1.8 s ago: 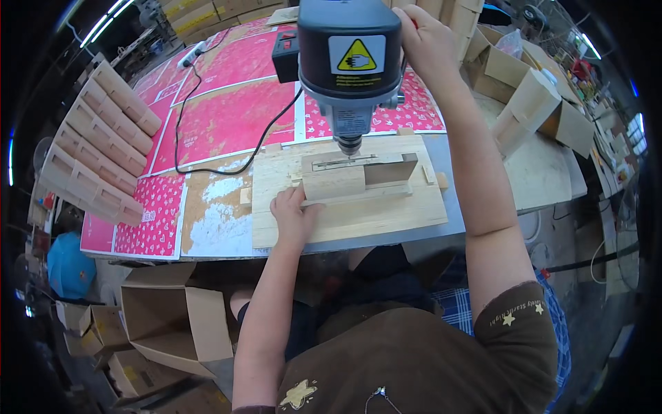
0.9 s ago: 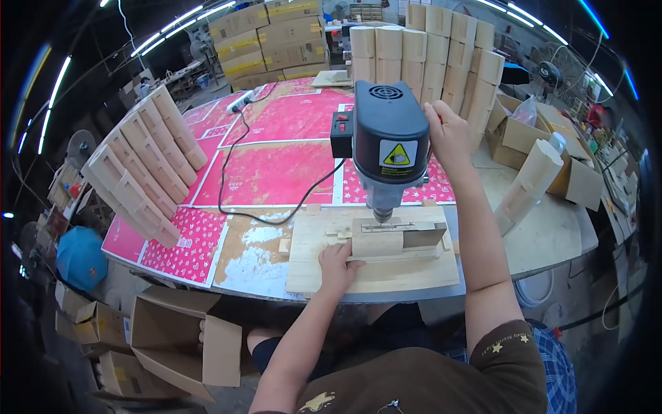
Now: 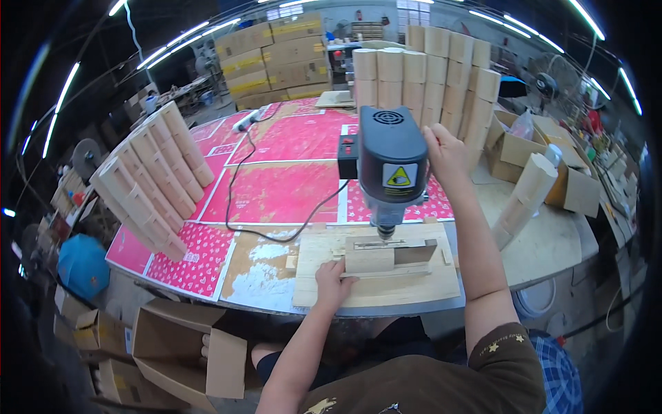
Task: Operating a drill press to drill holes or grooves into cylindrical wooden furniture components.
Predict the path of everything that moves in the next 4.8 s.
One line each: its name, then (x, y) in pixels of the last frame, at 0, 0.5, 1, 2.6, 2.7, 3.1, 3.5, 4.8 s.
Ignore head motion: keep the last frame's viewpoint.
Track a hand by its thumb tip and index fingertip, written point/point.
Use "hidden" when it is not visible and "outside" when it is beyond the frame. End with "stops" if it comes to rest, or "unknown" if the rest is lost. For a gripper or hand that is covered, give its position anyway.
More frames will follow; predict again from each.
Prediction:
grooved wooden cylinder: (369, 260) (373, 258) (388, 251) (378, 251) (378, 250) (377, 257) (380, 256) (398, 255)
wooden drilling jig: (401, 259) (404, 257) (421, 253) (414, 248) (415, 246) (413, 253) (412, 257) (427, 255)
left hand: (355, 278)/(349, 259) (357, 278)/(351, 257) (373, 264)/(366, 251) (373, 267)/(364, 249) (371, 267)/(362, 249) (375, 270)/(368, 262) (364, 277)/(361, 259) (384, 276)/(375, 265)

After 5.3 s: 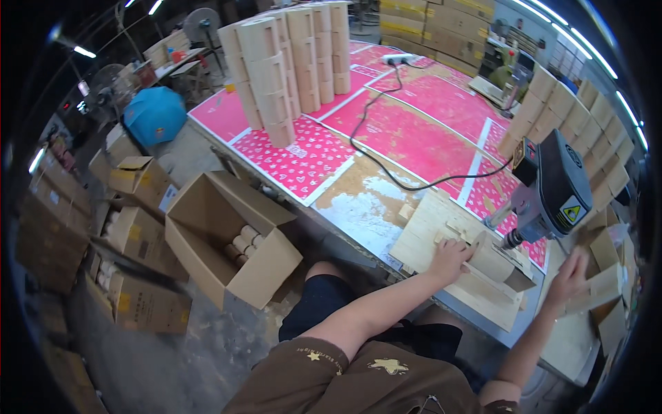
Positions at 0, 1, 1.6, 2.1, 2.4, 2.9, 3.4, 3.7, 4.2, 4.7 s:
grooved wooden cylinder: (491, 262) (442, 258) (371, 218) (291, 156) (294, 148) (286, 146) stops
grooved wooden cylinder: (608, 284) (608, 284) (608, 284) (608, 284) (608, 284) (608, 284) (608, 284) (608, 282) (609, 279) (500, 269)
wooden drilling jig: (510, 280) (488, 316) (476, 315) (491, 314) (499, 316) (492, 305) (488, 295) stops
left hand: (465, 271)/(474, 247) (432, 254)/(425, 246) (363, 220)/(346, 209) (291, 158)/(282, 145) (292, 149)/(286, 139) (376, 190)/(364, 160) (446, 304)/(458, 285) (446, 300)/(456, 283) (482, 287)/(486, 258) (486, 291)/(474, 235)
right hand: (573, 253)/(569, 253) (520, 311)/(519, 307) (514, 318)/(515, 311) (531, 324)/(532, 315) (537, 328)/(538, 319) (523, 323)/(526, 314) (516, 306)/(524, 291) (613, 280)/(631, 288) (608, 308)/(618, 301) (519, 289)/(524, 268)

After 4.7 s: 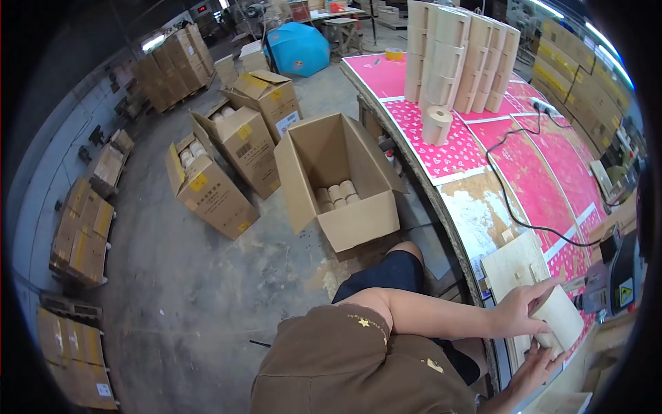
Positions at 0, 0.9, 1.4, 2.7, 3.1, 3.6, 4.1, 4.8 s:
grooved wooden cylinder: (556, 318) (504, 308) (503, 308) (514, 323) (513, 331) (522, 331) (541, 307) (532, 303)
wooden drilling jig: (524, 352) (522, 347) (520, 347) (521, 348) (518, 362) (511, 361) (535, 336) (531, 331)
left hand: (542, 328)/(556, 274) (517, 293)/(514, 267) (517, 290)/(511, 269) (526, 309)/(522, 284) (523, 313)/(519, 290) (497, 335)/(510, 311) (515, 309)/(531, 287) (512, 300)/(524, 287)
right hand: (554, 350)/(565, 337) (539, 371)/(549, 366) (537, 365)/(546, 359) (530, 351)/(540, 349) (524, 368)/(539, 362) (522, 372)/(535, 369) (543, 347)/(556, 343) unknown

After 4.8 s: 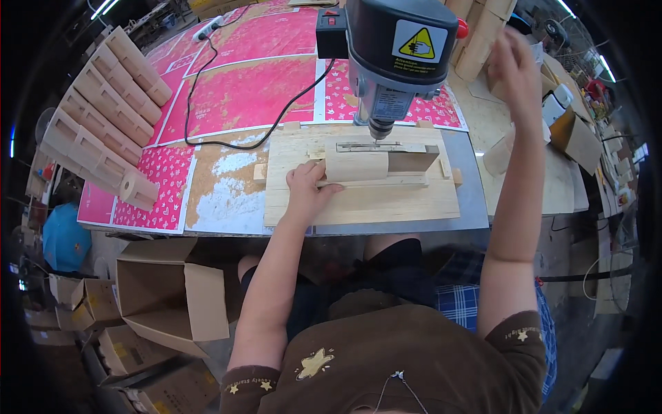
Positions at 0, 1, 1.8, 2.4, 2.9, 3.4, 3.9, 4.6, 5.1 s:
grooved wooden cylinder: (357, 166) (358, 166) (378, 164) (381, 161) (380, 162) (324, 190) (283, 231) (376, 159) (360, 162)
wooden drilling jig: (395, 166) (397, 165) (416, 166) (415, 165) (418, 165) (408, 197) (379, 220) (411, 166) (399, 163)
drill press lever with red knob: (459, 31) (438, 127) (459, 73) (436, 123) (460, 32) stops
left hand: (339, 188)/(333, 168) (342, 190)/(335, 169) (360, 188)/(354, 160) (362, 188)/(355, 157) (362, 189)/(354, 159) (308, 213)/(297, 199) (253, 213)/(264, 227) (365, 192)/(343, 159) (343, 190)/(334, 160)
right hand: (496, 40)/(496, 27) (432, 149)/(429, 147) (462, 41)/(463, 54) (428, 146)/(425, 142) (448, 21)/(441, 19) (445, 192)/(446, 176) (422, 217)/(421, 198) (426, 160)/(430, 145) (443, 121)/(455, 95)

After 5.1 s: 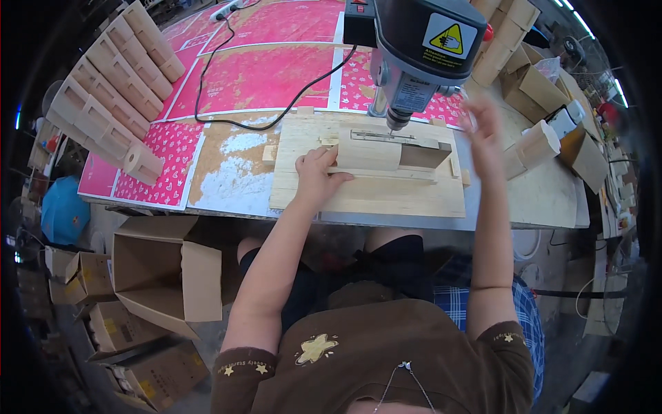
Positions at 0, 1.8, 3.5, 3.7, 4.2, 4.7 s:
grooved wooden cylinder: (369, 153) (388, 149) (286, 205) (300, 205) (366, 196) (369, 152)
wooden drilling jig: (408, 158) (424, 158) (390, 213) (382, 210) (404, 204) (404, 161)
left hand: (349, 180)/(343, 149) (367, 179)/(355, 164) (266, 196)/(260, 205) (278, 192)/(273, 210) (350, 187)/(344, 199) (355, 187)/(341, 151)
right hand: (457, 120)/(470, 96) (498, 69)/(488, 63) (436, 211)/(436, 194) (428, 206)/(425, 190) (423, 202)/(422, 187) (422, 153)/(426, 136)

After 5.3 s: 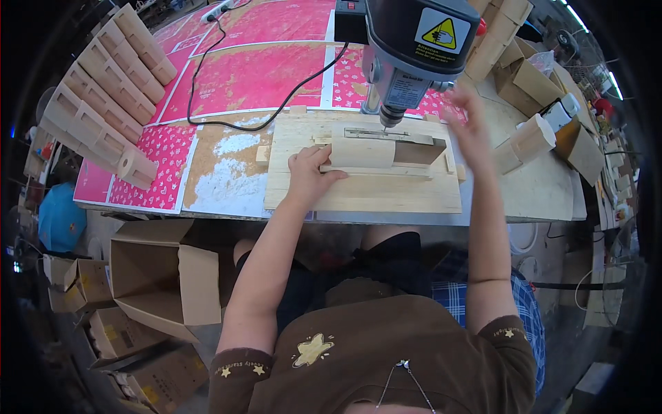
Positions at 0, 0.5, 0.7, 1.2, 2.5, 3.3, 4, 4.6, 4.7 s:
grooved wooden cylinder: (363, 151) (363, 151) (362, 152) (366, 153) (387, 151) (236, 187) (179, 196) (113, 150) (116, 149)
wooden drilling jig: (401, 156) (401, 157) (401, 156) (404, 157) (424, 158) (385, 222) (397, 198) (387, 214) (387, 215)
drill press lever with red knob: (480, 29) (467, 87) (452, 111) (469, 67) (476, 38) hidden hidden hidden hidden
left hand: (342, 178)/(334, 150) (342, 177)/(337, 150) (342, 178)/(336, 150) (346, 179)/(341, 151) (366, 176)/(359, 151) (200, 182)/(212, 178) (148, 200)/(156, 192) (112, 139)/(101, 143) (116, 140)/(105, 143)
right hand: (446, 109)/(457, 86) (481, 73)/(485, 88) (448, 134)/(447, 138) (481, 37)/(486, 53) (470, 3)/(465, 14) (420, 194)/(415, 191) (429, 181)/(425, 176) (423, 193)/(422, 188) (424, 195)/(422, 189)

